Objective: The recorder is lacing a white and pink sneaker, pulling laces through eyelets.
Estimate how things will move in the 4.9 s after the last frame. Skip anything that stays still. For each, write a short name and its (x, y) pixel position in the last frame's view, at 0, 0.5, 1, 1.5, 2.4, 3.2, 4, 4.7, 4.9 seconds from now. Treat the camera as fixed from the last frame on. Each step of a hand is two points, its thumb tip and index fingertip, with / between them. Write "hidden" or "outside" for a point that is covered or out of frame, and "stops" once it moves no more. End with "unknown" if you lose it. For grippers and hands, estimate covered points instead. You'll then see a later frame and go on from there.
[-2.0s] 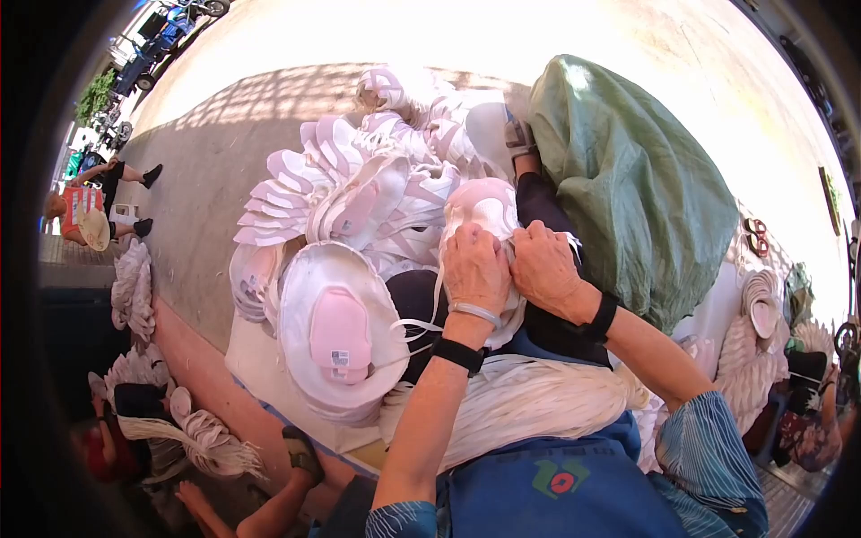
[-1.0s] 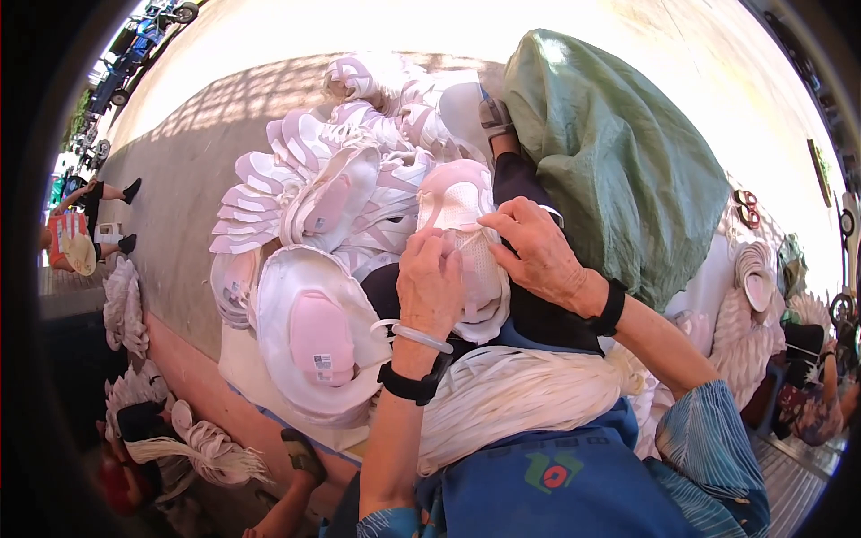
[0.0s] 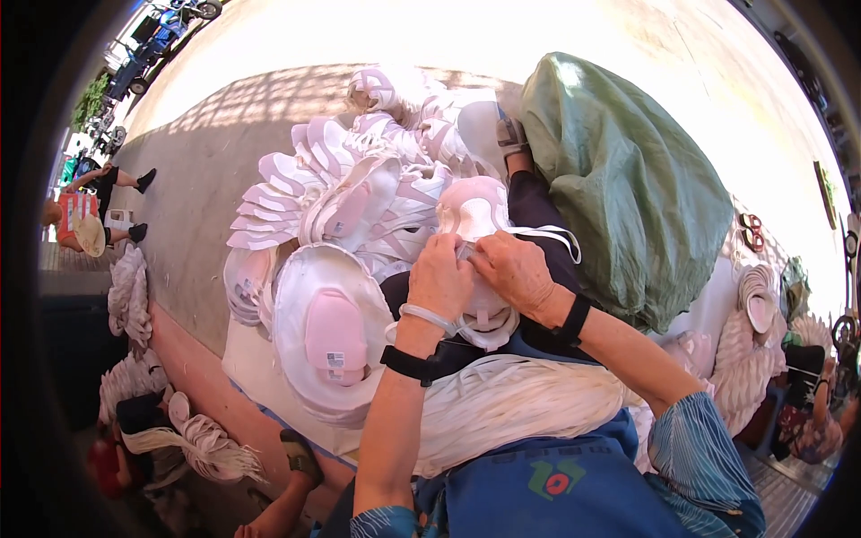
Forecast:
flat white shoelace: (518, 233) (519, 230) (510, 248) (530, 269) (563, 272) (493, 270) (483, 305) (539, 282) (559, 304)
left hand: (460, 260)/(456, 240) (463, 255)/(452, 239) (464, 250)/(446, 232) (474, 211)/(437, 198) (469, 206)/(437, 197) (482, 282)/(498, 295) (471, 301)/(482, 302) (404, 272)/(418, 272) (400, 281)/(417, 290)
right hand: (476, 258)/(486, 255) (477, 258)/(482, 253) (572, 327)/(575, 326) (515, 213)/(512, 240) (717, 287)/(714, 296) (506, 299)/(519, 301) (521, 324)/(533, 298) (726, 223)/(707, 215) (731, 216)/(718, 215)

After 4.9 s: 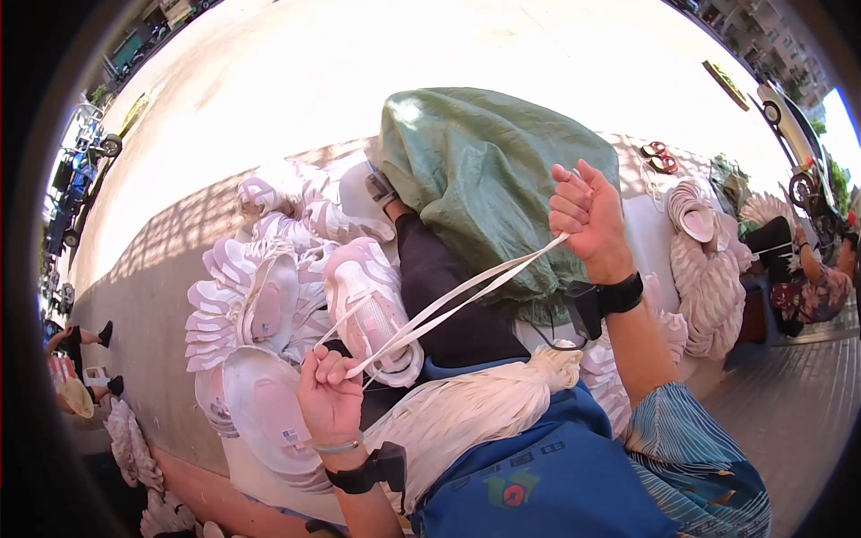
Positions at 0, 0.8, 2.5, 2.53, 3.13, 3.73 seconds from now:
flat white shoelace: (424, 323) (436, 357) (404, 340) (405, 340) (386, 329) (380, 323)
left hand: (306, 351)/(317, 354) (340, 365)/(351, 371) (404, 377)/(428, 378) (395, 370)/(420, 369) (373, 335)/(387, 332) (379, 333)/(396, 335)
right hand: (580, 162)/(561, 169) (620, 157)/(598, 158) (398, 337)/(410, 350) (399, 339)/(410, 351) (403, 349)/(414, 356) (397, 399)/(395, 388)

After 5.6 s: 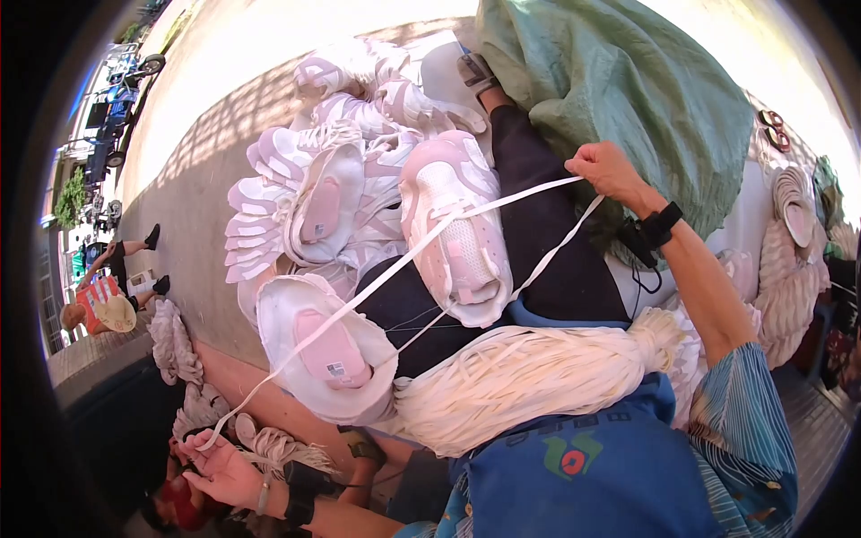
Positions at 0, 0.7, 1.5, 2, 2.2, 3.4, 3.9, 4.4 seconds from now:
left hand: (184, 466)/(179, 443) (418, 238)/(409, 239) (399, 263)/(401, 249) (412, 258)/(409, 255) (410, 255)/(408, 252) (414, 232)/(410, 232) (419, 233)/(415, 233) (430, 235)/(416, 225)
right hand: (569, 164)/(579, 174) (502, 209)/(507, 207) (544, 287)/(548, 272) (584, 242)/(590, 239) (566, 251)/(570, 245) (512, 229)/(522, 228) (491, 210)/(500, 211) (483, 213)/(492, 211)

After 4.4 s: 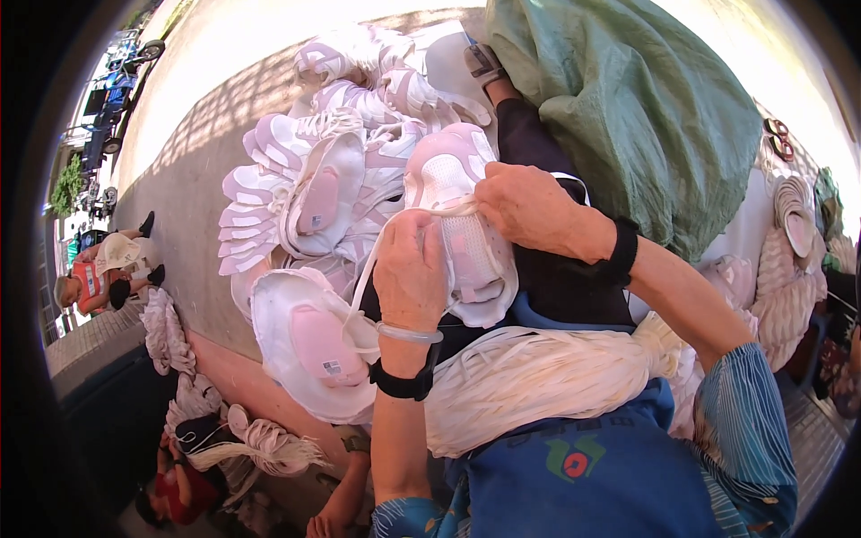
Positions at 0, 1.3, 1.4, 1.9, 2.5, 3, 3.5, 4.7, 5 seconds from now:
flat white shoelace: (455, 210) (451, 203) (451, 202) (454, 201) (454, 200) (444, 207) (440, 207) (540, 241) (547, 421)
left hand: (435, 231)/(420, 219) (454, 245)/(432, 215) (455, 245)/(434, 215) (459, 247)/(438, 209) (466, 241)/(436, 211) (453, 245)/(425, 211) (442, 238)/(433, 215) (441, 249)/(426, 240) (433, 255)/(415, 243)
right hand: (490, 210)/(499, 208) (498, 227)/(494, 216) (495, 223)/(494, 212) (498, 228)/(495, 219) (499, 219)/(496, 210) (469, 228)/(472, 224) (448, 218)/(459, 217) (831, 429)/(832, 423) outside

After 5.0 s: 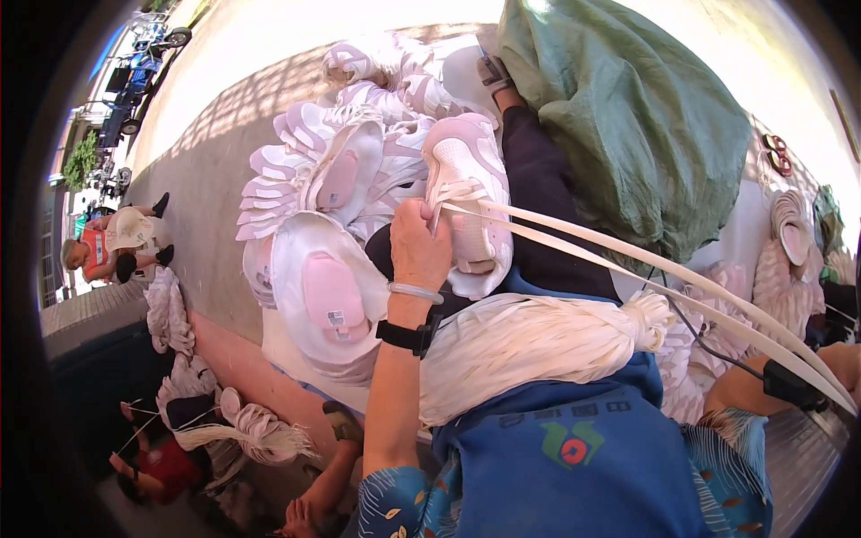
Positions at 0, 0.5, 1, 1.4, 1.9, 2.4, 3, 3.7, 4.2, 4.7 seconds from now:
flat white shoelace: (531, 226) (500, 210) (497, 209) (479, 185) (467, 186) (479, 192) (482, 186) (492, 206) (485, 204) (471, 191)
left hand: (443, 222)/(428, 208) (495, 258)/(489, 239) (478, 220)/(497, 240) (460, 200)/(450, 189) (455, 204)/(444, 190) (458, 202)/(450, 187) (458, 187)/(450, 185) (488, 174)/(472, 174) (486, 170)/(467, 172) (448, 189)/(442, 187)
right hand: outside (503, 276)/(514, 274) (425, 473)/(441, 444) (490, 195)/(502, 169) (491, 229)/(487, 216) (505, 219)/(507, 193) (500, 179)/(505, 176) (499, 212)/(513, 200) (481, 252)/(498, 249) (481, 241)/(489, 218)

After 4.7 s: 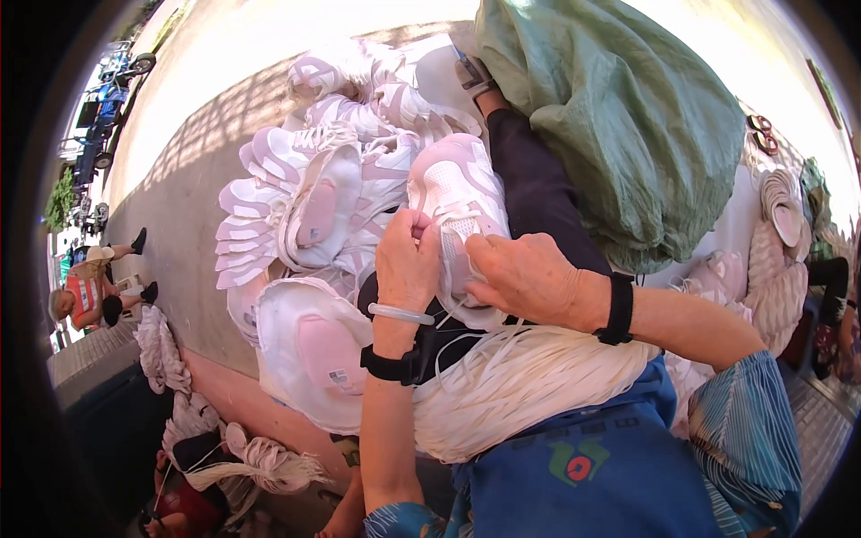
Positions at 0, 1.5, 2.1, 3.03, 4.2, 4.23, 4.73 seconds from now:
flat white shoelace: (460, 229) (460, 222) (460, 221) (472, 239) (458, 268) (458, 270) (488, 289)
left hand: (434, 228)/(427, 225) (443, 218)/(426, 231) (428, 231)/(421, 236) (445, 246)/(439, 235) (445, 314)/(443, 300) (449, 318)/(448, 308) (560, 363)/(552, 367)
right hand: (477, 284)/(484, 259) (486, 263)/(466, 216) (493, 261)/(492, 250) (504, 251)/(507, 244) (512, 272)/(499, 255) (513, 271)/(501, 254) (482, 246)/(473, 257)

